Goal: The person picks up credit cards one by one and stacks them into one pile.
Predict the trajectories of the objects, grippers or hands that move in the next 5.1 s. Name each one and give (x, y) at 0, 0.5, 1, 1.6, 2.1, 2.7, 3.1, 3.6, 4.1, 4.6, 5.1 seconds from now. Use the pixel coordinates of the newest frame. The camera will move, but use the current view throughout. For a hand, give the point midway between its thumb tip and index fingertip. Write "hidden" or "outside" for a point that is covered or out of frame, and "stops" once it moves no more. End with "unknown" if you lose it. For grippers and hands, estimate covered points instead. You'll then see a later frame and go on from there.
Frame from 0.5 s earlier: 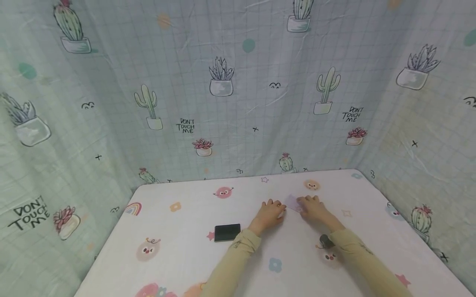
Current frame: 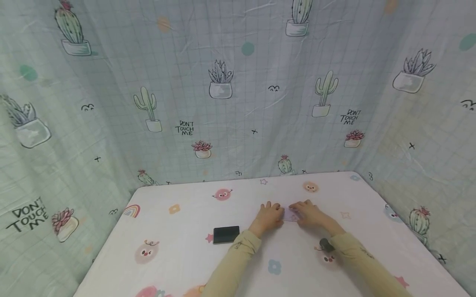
light purple credit card: (292, 214) (291, 216) (289, 216) (289, 216) (290, 216) (288, 218) (287, 219) (285, 220) (281, 221) (277, 222) (271, 224)
left hand: (281, 218) (281, 218) (280, 217) (280, 216) (280, 217) (278, 219) (278, 220) (276, 221) (270, 223) (267, 226) (263, 228)
right hand: (294, 216) (293, 217) (294, 217) (293, 217) (294, 219) (294, 221) (294, 222) (292, 224) (286, 223) (281, 223) (275, 226)

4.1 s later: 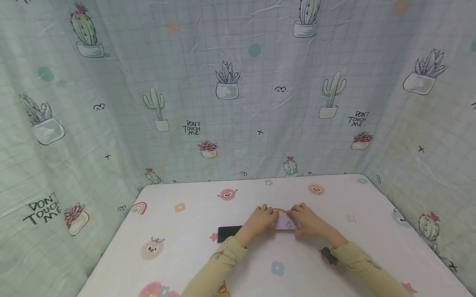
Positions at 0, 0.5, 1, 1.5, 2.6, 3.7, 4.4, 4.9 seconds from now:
light purple credit card: (286, 222) (281, 223) (275, 225) (271, 226) (257, 230) (241, 234) (234, 232) (232, 232)
left hand: (275, 224) (271, 227) (267, 228) (263, 227) (250, 231) (233, 236) (225, 235) (222, 234)
right hand: (291, 224) (286, 224) (279, 226) (274, 227) (263, 231) (248, 234) (240, 232) (237, 232)

